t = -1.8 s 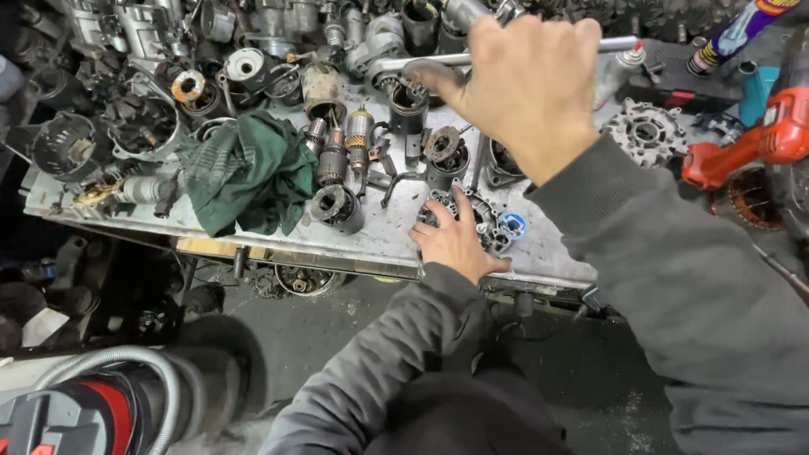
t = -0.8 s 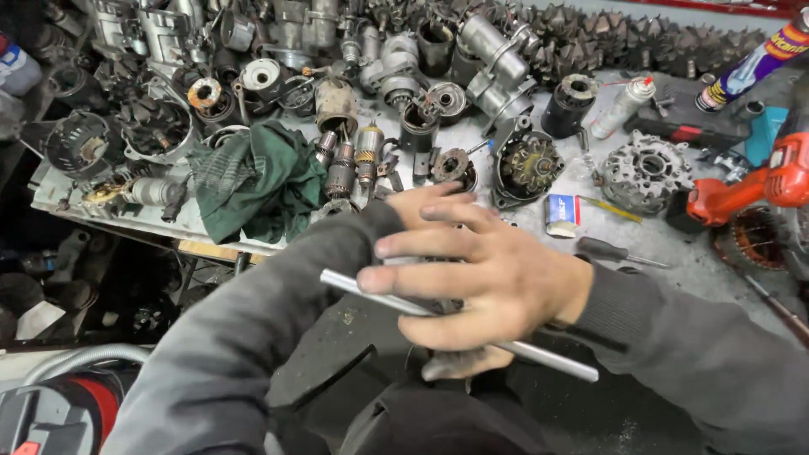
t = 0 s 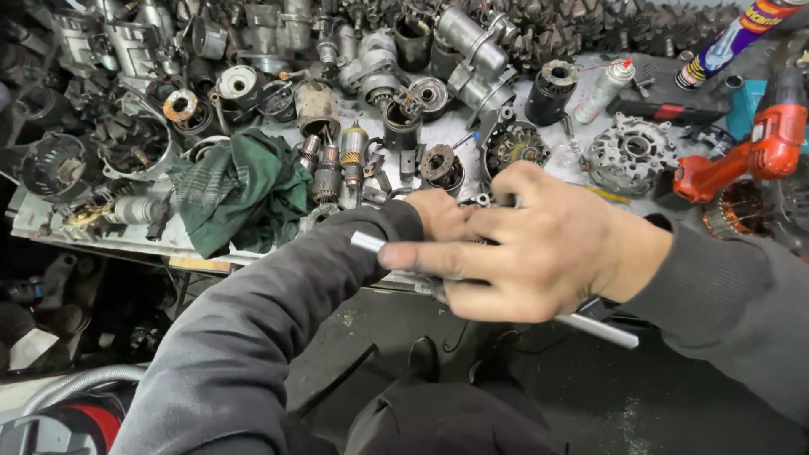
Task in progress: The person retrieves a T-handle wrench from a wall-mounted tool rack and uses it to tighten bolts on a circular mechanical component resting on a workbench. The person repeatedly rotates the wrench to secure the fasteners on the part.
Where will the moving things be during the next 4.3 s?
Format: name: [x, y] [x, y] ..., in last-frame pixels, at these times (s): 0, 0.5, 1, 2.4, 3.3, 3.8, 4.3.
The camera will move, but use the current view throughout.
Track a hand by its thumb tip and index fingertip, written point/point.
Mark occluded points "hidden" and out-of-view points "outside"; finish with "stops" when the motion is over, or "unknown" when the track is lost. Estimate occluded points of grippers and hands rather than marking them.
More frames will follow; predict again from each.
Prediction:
metal T-handle wrench: [562, 318] [569, 321] [537, 247] [749, 209] [609, 209] [546, 265] [560, 184]
round silver alternator: [465, 221] [470, 241] [474, 261] [471, 242] [467, 239] [462, 248] [475, 241]
left hand: [472, 238]/[488, 226] [456, 262]/[505, 226] [441, 294]/[501, 233] [454, 276]/[488, 210] [444, 288]/[481, 208] [418, 282]/[495, 221] [480, 302]/[476, 212]
right hand: [462, 279]/[488, 281] [465, 295]/[488, 281] [519, 251]/[551, 254] outside/[754, 206] [575, 221]/[621, 175] [534, 295]/[554, 233] [530, 221]/[605, 186]

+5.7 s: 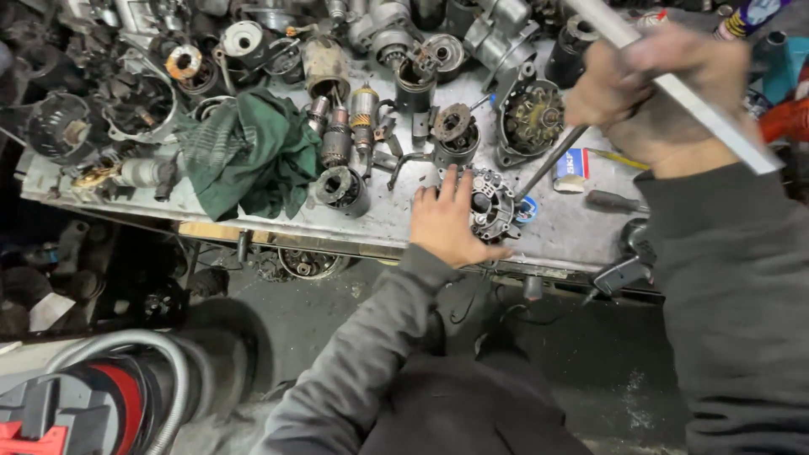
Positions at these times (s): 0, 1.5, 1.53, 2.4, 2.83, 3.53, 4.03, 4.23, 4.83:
metal T-handle wrench: [651, 73] [580, 113] [583, 109] [564, 125] [518, 16] [452, 9] [619, 21] [618, 161] [612, 179]
round silver alternator: [484, 206] [480, 200] [481, 200] [469, 215] [479, 201] [476, 200] [486, 199] stops
left hand: [508, 252]/[460, 170] [486, 255]/[479, 168] [490, 251]/[473, 167] [430, 272]/[477, 189] [513, 244]/[445, 160] [486, 258]/[446, 161] [494, 246]/[441, 166] [485, 249]/[446, 163] [480, 247]/[456, 159]
right hand: [647, 51]/[666, 82] [603, 89]/[638, 115] [606, 81]/[641, 111] [561, 122]/[607, 98] [520, 42]/[561, 28] [439, 26]/outside [579, 83]/[659, 40] [582, 186]/[664, 129] [567, 215]/[632, 144]

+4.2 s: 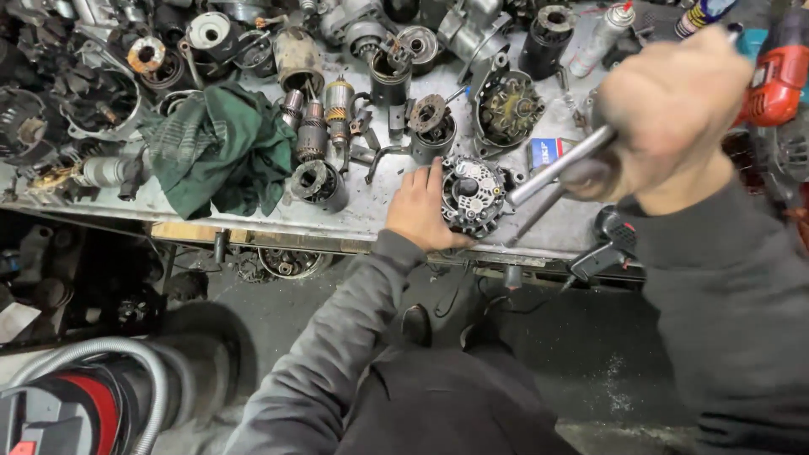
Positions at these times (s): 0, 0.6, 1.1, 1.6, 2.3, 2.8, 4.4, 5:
metal T-handle wrench: [594, 144] [588, 161] [582, 171] [542, 106] [657, 98] [611, 86] [566, 42] [606, 62]
round silver alternator: [471, 195] [472, 192] [475, 194] [474, 190] [467, 189] [467, 184] [482, 206] [478, 212]
left hand: [469, 240]/[428, 156] [464, 239]/[437, 152] [459, 234]/[493, 158] [465, 227]/[479, 153] [438, 245]/[487, 148] [450, 238]/[475, 130] [477, 249]/[452, 172] [472, 259]/[459, 176]
right hand: [561, 169]/[635, 113] [547, 196]/[606, 128] [604, 233]/[580, 145] [495, 143]/[587, 117] [607, 129]/[692, 78] [588, 151]/[622, 56] [558, 46]/[589, 46] [576, 29]/[576, 65]

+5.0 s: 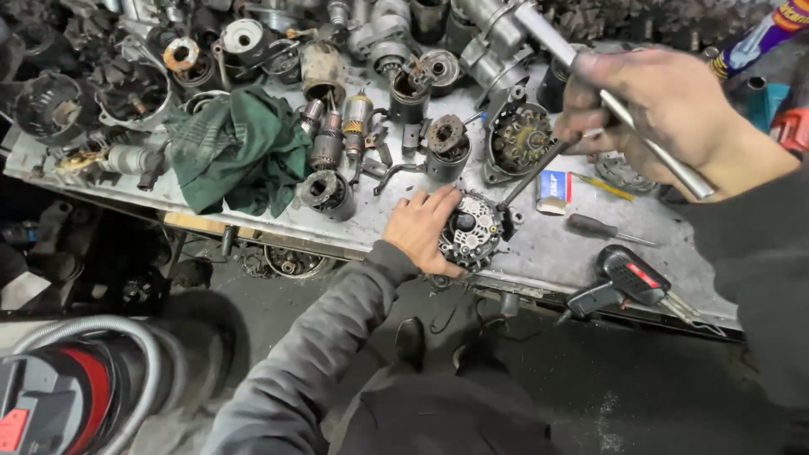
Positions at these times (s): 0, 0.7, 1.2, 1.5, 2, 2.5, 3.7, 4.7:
metal T-handle wrench: [604, 99] [617, 126] [581, 121] [675, 123] [636, 134] hidden [523, 207] [613, 233]
round silver alternator: [471, 229] [475, 232] [471, 228] [457, 231] [478, 228] [486, 211] [487, 211] [495, 217]
left hand: [461, 275]/[457, 192] [473, 273]/[455, 196] [471, 272]/[450, 198] [459, 277]/[404, 208] [490, 271]/[431, 222] [471, 256]/[443, 224] [461, 257]/[505, 178] [468, 260]/[507, 173]
right hand: [577, 64]/[575, 98] [631, 197]/[572, 94] [561, 124]/[571, 104] [734, 111]/[652, 133] [639, 82]/[644, 126] unknown

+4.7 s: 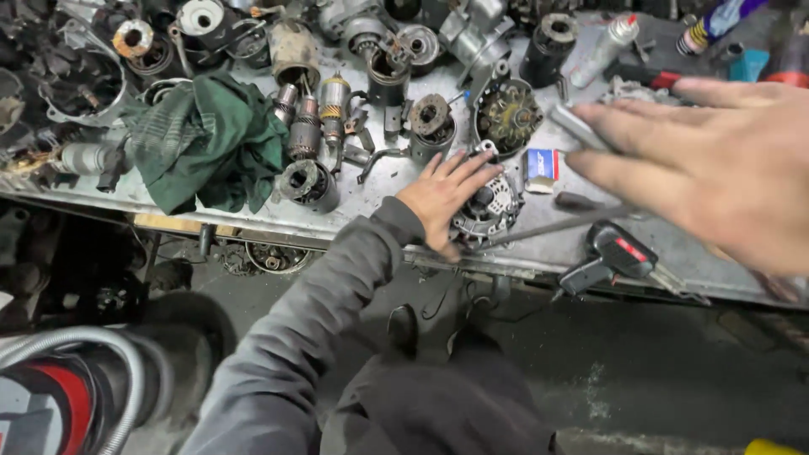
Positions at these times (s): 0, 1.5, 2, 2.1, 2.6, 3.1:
metal T-handle wrench: [607, 212] [626, 122] [590, 180] [612, 149] [602, 210] [611, 150]
round silver alternator: [483, 202] [503, 204] [491, 209] [492, 208] [503, 203] [489, 207]
left hand: [458, 248]/[492, 156] [510, 241]/[495, 155] [456, 245]/[516, 175] [458, 244]/[517, 174] [473, 250]/[521, 170] [515, 249]/[478, 167]
right hand: [658, 188]/[583, 138] [621, 100]/[697, 95] [665, 237]/[591, 190] [671, 197]/[594, 157] [694, 232]/[660, 183] [611, 100]/[663, 108]

